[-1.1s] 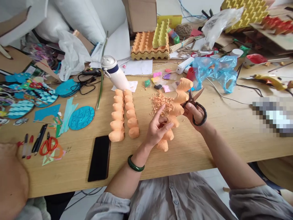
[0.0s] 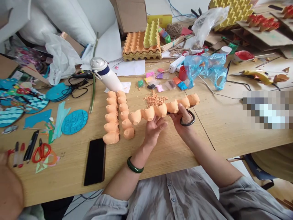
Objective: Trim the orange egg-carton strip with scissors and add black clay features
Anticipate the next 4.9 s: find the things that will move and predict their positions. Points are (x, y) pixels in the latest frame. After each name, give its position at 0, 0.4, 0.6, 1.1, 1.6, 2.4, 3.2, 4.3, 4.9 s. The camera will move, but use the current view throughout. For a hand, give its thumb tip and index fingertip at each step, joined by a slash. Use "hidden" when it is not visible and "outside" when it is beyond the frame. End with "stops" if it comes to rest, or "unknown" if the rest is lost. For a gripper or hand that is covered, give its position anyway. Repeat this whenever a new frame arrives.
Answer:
orange egg-carton strip with pierced cups: (164, 109) (152, 107) (150, 112) (159, 120) (161, 127) (160, 129) (159, 129) (141, 114) (141, 114)
large black-handled scissors: (184, 116) (180, 117) (192, 115) (171, 115) (172, 113) (177, 114) (177, 120) (189, 135) (189, 135)
left hand: (167, 120)/(162, 109) (141, 110)/(142, 109) (135, 109)/(136, 105) (144, 111)/(149, 107) (148, 110)/(155, 107) (148, 112)/(157, 108) (152, 111)/(157, 110) (132, 110)/(130, 103) (129, 109)/(138, 105)
right hand: (178, 103)/(178, 100) (172, 113)/(172, 110) (182, 113)/(181, 109) (169, 117)/(164, 111) (171, 116)/(162, 110) (176, 115)/(168, 110) (174, 121)/(171, 115) (180, 138)/(182, 128) (181, 134)/(186, 133)

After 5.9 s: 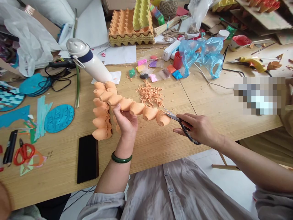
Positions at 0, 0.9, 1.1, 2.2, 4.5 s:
orange egg-carton strip with pierced cups: (132, 106) (132, 106) (132, 107) (134, 105) (139, 106)
large black-handled scissors: (183, 125) (185, 125) (183, 126) (189, 112) (193, 119)
left hand: (120, 101)/(118, 95) (119, 102)/(118, 94) (121, 104)/(116, 93) (122, 99)/(123, 97) (127, 99)/(129, 101)
right hand: (173, 130)/(175, 119) (174, 128)/(180, 122) (173, 128)/(178, 121) (177, 111)/(178, 110) (180, 126)/(187, 128)

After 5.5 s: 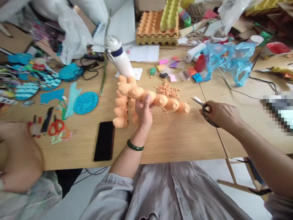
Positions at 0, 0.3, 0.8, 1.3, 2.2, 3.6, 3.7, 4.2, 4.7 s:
orange egg-carton strip with pierced cups: (154, 98) (163, 107) (162, 113) (159, 109) (177, 94) (193, 89) (200, 86) (218, 80) (231, 78)
large black-handled scissors: (206, 111) (211, 114) (203, 118) (215, 118) stops
pile of orange carton scraps: (168, 90) (168, 90) (168, 90) (168, 90) (168, 90) (168, 90) (168, 90) (172, 90) (183, 82)
left hand: (148, 93)/(145, 92) (154, 94)/(154, 96) (157, 95)/(157, 98) (162, 94)/(159, 96) (135, 96)/(133, 87) (163, 144)/(171, 125) (167, 156)/(179, 141) (172, 116)/(176, 101) (182, 143)/(190, 133)
right hand: (202, 110)/(205, 108) (206, 113)/(210, 109) (205, 116)/(208, 119) (154, 119)/(160, 96) (172, 106)/(175, 91) (186, 98)/(187, 90) (191, 97)/(193, 88) (209, 90)/(210, 83) (220, 89)/(218, 79)

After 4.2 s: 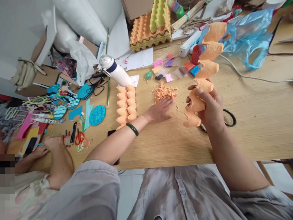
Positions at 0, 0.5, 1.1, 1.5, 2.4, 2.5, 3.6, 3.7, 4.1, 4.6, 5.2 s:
orange egg-carton strip with pierced cups: (206, 76) (220, 71) (214, 73) (185, 94) (138, 100) (138, 104) (152, 122) stops
large black-handled scissors: (228, 119) (228, 119) (228, 119) (228, 119) (228, 119) (228, 119) (205, 109) (205, 108) (240, 120) (245, 126) (246, 123)
pile of orange carton scraps: (164, 93) (167, 86) (163, 85) (163, 88) (161, 89) stops
left hand: (172, 118)/(175, 102) (184, 147)/(193, 135) (168, 98)/(173, 93) (159, 96)/(160, 90) (144, 97)/(143, 100) (143, 95)/(142, 102) (154, 114)/(156, 111) (154, 115)/(156, 112) (155, 115)/(156, 112) (155, 116)/(155, 113) (154, 116)/(153, 113)
right hand: (196, 89)/(199, 81) (207, 86)/(206, 74) (204, 86)/(202, 79) (180, 97)/(182, 99) (171, 135)/(165, 122) (184, 164)/(168, 152) (205, 114)/(212, 100) (205, 112)/(214, 97) (236, 123)/(246, 110) (247, 132)/(245, 122) (169, 92)/(184, 83)

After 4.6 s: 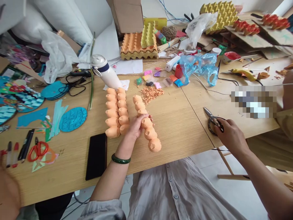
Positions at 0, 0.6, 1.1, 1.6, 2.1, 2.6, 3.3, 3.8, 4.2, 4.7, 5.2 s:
blue plastic bag: (199, 68) (199, 68) (199, 68) (199, 68) (199, 68) (199, 68) (199, 68) (199, 68) (199, 68) (200, 67) (196, 57)
pile of orange carton scraps: (151, 94) (151, 94) (151, 94) (147, 93) (146, 93) (146, 93) (142, 94) (143, 92) (144, 90) (151, 93) (151, 93)
left hand: (149, 115)/(149, 113) (149, 115)/(147, 113) (149, 114)/(147, 113) (150, 115)/(148, 114) (151, 115)/(149, 114) (149, 114)/(147, 113) (148, 114)/(147, 112) (149, 114)/(147, 112) (150, 116)/(148, 117) (149, 116)/(148, 118) (149, 117)/(144, 121)
right hand: (215, 125)/(212, 119) (159, 96)/(170, 90) (160, 91)/(164, 86) (158, 94)/(157, 88) (180, 84)/(184, 80) (162, 91)/(165, 81) (141, 101)/(142, 87) (140, 96)/(142, 93) (142, 93)/(142, 93) (176, 77)/(179, 69) (209, 46)/(200, 50)

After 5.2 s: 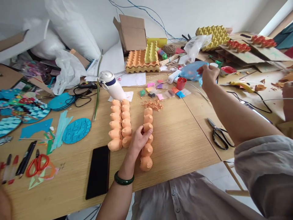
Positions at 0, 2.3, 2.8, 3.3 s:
blue plastic bag: (195, 71) hidden (204, 91) hidden
left hand: (152, 129)/(148, 132) (154, 104)/(145, 96) (160, 104)/(150, 96) (146, 119)/(145, 104)

